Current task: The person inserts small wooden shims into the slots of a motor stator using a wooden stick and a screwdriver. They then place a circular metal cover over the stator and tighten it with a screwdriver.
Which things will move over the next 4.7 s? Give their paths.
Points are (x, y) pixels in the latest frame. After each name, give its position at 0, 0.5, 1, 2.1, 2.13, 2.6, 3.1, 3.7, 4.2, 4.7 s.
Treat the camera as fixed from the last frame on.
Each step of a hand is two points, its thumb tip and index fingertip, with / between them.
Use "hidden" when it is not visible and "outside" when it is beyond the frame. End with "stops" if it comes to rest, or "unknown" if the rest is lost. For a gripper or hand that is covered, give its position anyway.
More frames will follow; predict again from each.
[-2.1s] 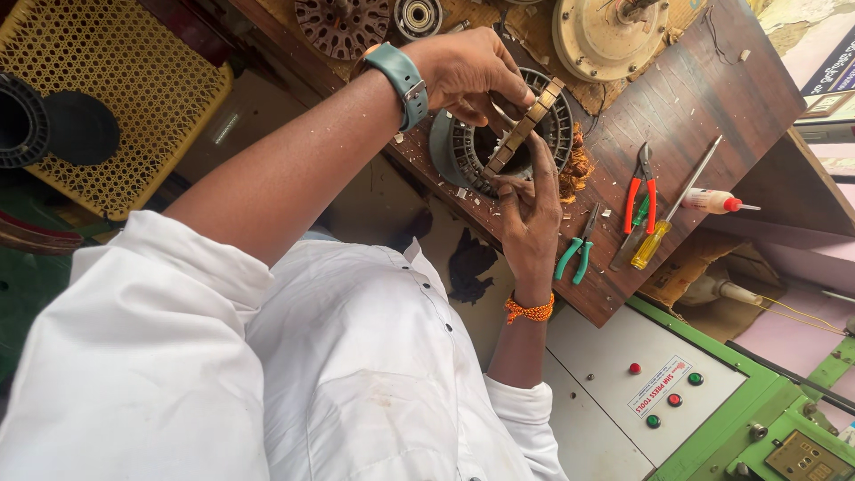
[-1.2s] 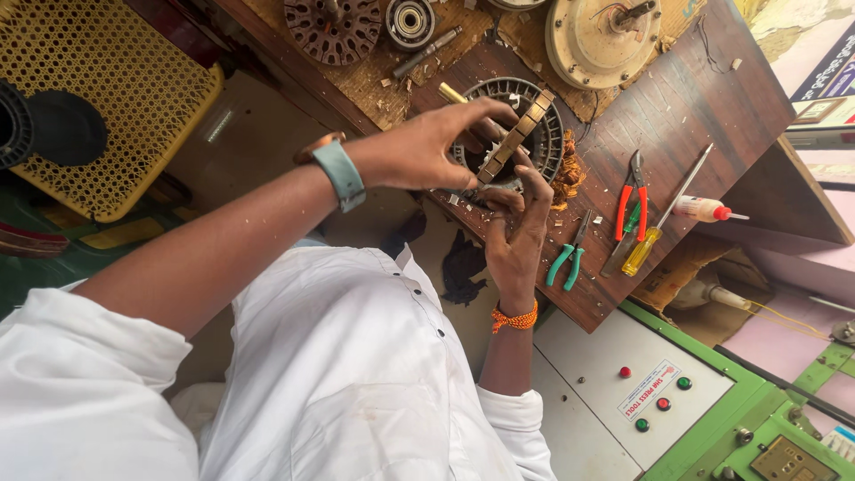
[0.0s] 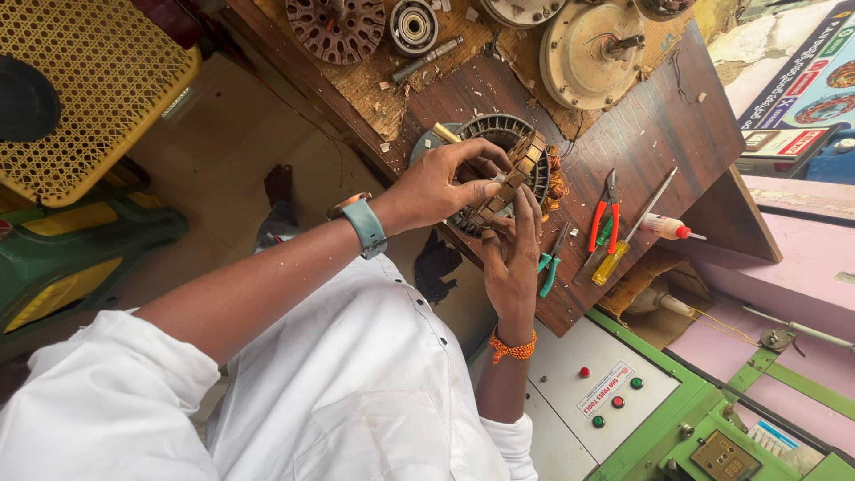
left hand: (495, 189)/(506, 165) (496, 162)/(499, 159) (494, 176)/(499, 169) (499, 172)/(494, 172) (494, 170)/(487, 170) (481, 233)/(505, 174) (510, 211)/(516, 161) (511, 169)/(515, 151) (515, 166)/(514, 155) (505, 238)/(515, 158)
right hand: (491, 236)/(518, 187) (493, 237)/(522, 187) (490, 239)/(527, 189) (495, 241)/(532, 192) (495, 241)/(533, 194) (495, 244)/(537, 208) (505, 246)/(541, 178) (500, 249)/(540, 175) (493, 238)/(540, 176) (501, 245)/(537, 181)

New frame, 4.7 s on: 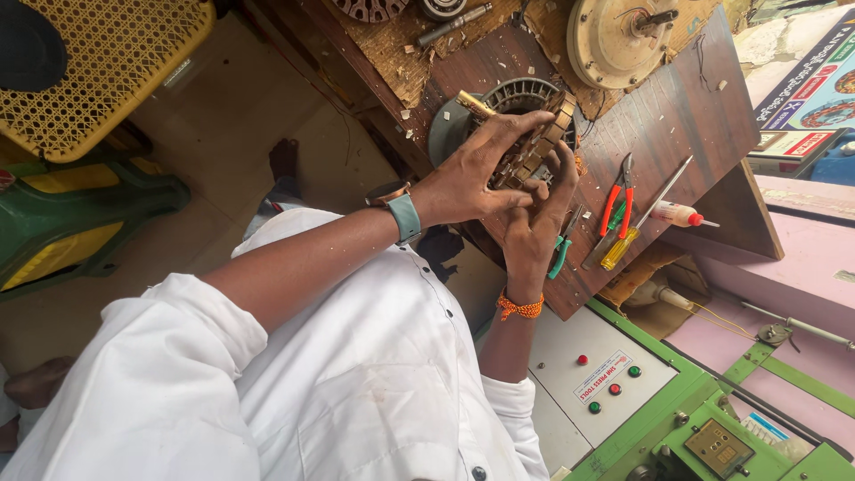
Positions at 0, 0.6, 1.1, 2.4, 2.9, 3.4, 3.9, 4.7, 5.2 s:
left hand: (530, 201)/(548, 114) (538, 176)/(553, 112) (511, 108)/(518, 106) (530, 117)/(550, 89) (549, 123)/(558, 77) (546, 125)/(548, 101) (503, 166)/(547, 116) (531, 132)/(529, 134) (528, 127)/(528, 123)
right hand: (521, 212)/(563, 145) (529, 195)/(550, 137) (512, 211)/(564, 149) (524, 211)/(568, 141) (510, 199)/(564, 144) (504, 202)/(566, 146) (517, 214)/(554, 148) (507, 203)/(545, 151) (511, 203)/(550, 154)

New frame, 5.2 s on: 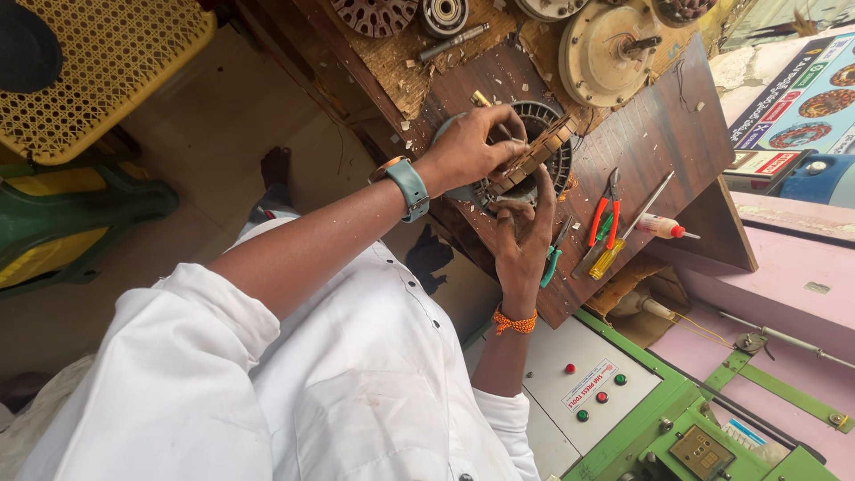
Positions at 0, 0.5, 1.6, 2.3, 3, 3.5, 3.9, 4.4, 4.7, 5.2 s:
left hand: (521, 142)/(521, 138) (507, 203)/(521, 142) (521, 203)/(532, 153) (519, 199)/(545, 134) (519, 197)/(525, 119) (518, 196)/(524, 117) (519, 195)/(528, 117) (522, 190)/(549, 103) (519, 182)/(540, 100) (528, 187)/(559, 106)
right hand: (504, 214)/(541, 168) (506, 208)/(543, 172) (556, 173)/(551, 167) (558, 219)/(574, 195) (533, 175)/(539, 169) (550, 196)/(560, 184) (526, 181)/(538, 172) (535, 189)/(570, 162) (511, 191)/(556, 159) (531, 195)/(561, 153)

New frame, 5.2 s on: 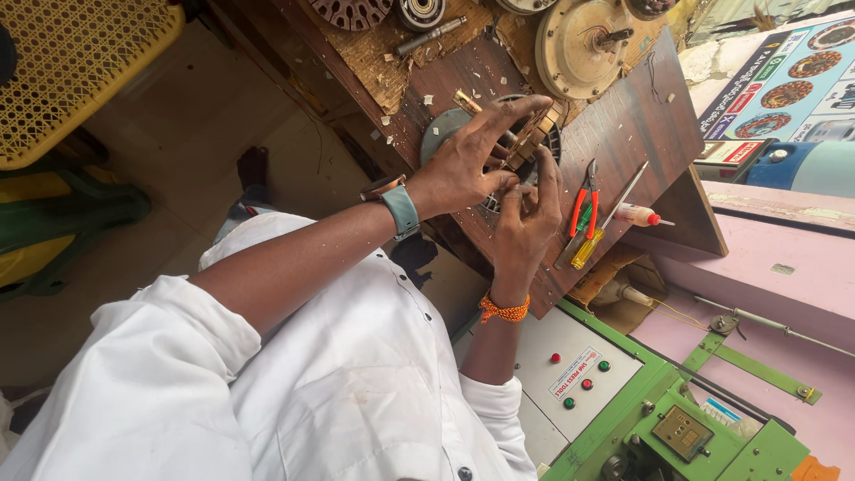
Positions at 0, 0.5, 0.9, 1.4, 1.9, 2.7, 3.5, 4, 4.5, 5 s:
left hand: (514, 177)/(542, 99) (521, 132)/(525, 42) (524, 143)/(539, 60) (526, 136)/(530, 100) (511, 158)/(524, 127) (539, 131)/(530, 133) (535, 145)/(529, 143) (534, 142)/(531, 145) (520, 152)/(532, 132) (531, 147)/(539, 134)
right hand: (517, 185)/(545, 145) (492, 194)/(544, 152) (486, 191)/(548, 155) (490, 198)/(553, 156) (501, 217)/(541, 159) (508, 199)/(555, 154) (493, 204)/(554, 162) (492, 203)/(556, 159) (498, 201)/(555, 154) (499, 198)/(556, 154)

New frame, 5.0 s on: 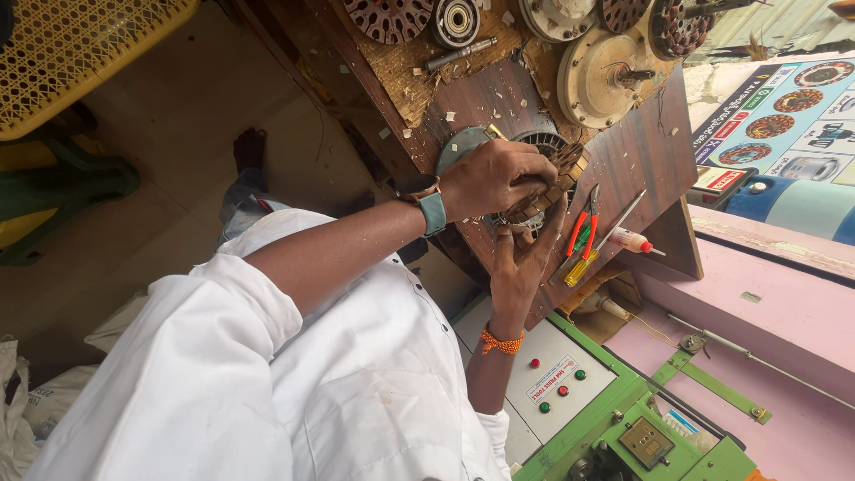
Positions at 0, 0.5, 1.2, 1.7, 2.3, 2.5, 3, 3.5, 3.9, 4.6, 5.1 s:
slotted metal stator with shaft: (550, 184) (555, 181) (552, 183) (565, 165) (556, 123) (558, 120) (559, 128) (563, 121) (558, 125) (561, 118) (564, 115)
left hand: (543, 189)/(552, 178) (542, 185)/(553, 168) (527, 231)/(553, 169) (548, 190)/(591, 117) (541, 152)/(552, 84) (541, 156)/(545, 91) (546, 159)/(569, 64) (552, 153)/(571, 60) (548, 151)/(548, 64) (549, 143)/(561, 59) (551, 145)/(551, 53)
right hand: (505, 232)/(565, 196) (503, 234)/(567, 198) (529, 234)/(559, 212) (544, 222)/(549, 207) (548, 190)/(548, 181) (555, 171)/(562, 153) (577, 158)/(581, 156) (558, 168)/(559, 153) (569, 160)/(573, 141) (558, 136)/(563, 123) (561, 128)/(565, 119)

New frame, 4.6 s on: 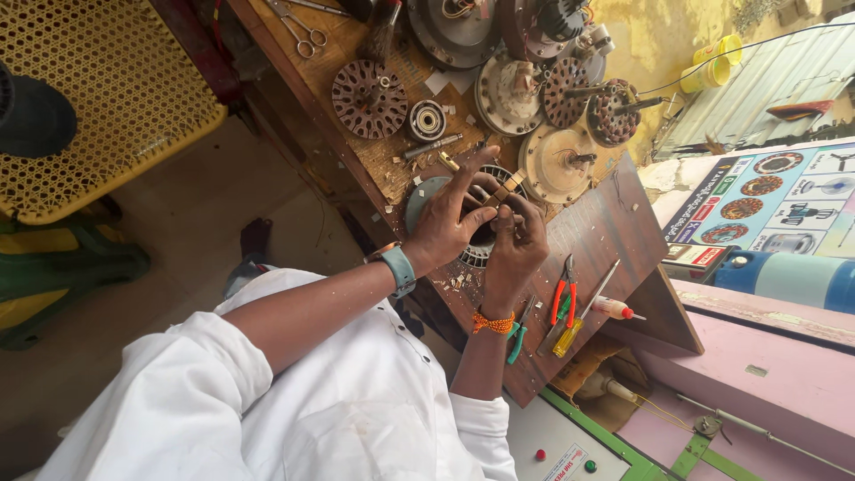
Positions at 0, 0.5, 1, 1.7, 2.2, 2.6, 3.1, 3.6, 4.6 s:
slotted metal stator with shaft: (502, 191) (506, 190) (505, 190) (498, 194) (498, 200) (500, 198) (492, 200) (497, 209) (498, 221)
green-handled screwdriver: (562, 310) (562, 310) (562, 310) (562, 310) (562, 310) (562, 310) (562, 310) (562, 310) (565, 260)
left hand: (494, 212)/(490, 144) (497, 214)/(485, 141) (495, 214)/(494, 154) (482, 222)/(493, 181) (490, 225)/(497, 178) (486, 219)/(485, 195) (472, 217)/(473, 197) (476, 221)/(478, 202) (500, 238)/(513, 195)
right hand: (504, 207)/(508, 197) (507, 201)/(511, 194) (511, 198)/(513, 193) (495, 240)/(492, 227) (507, 249)/(504, 239) (504, 332)/(503, 323) (532, 371)/(535, 360) (574, 325)/(580, 315) (565, 253)/(573, 238)

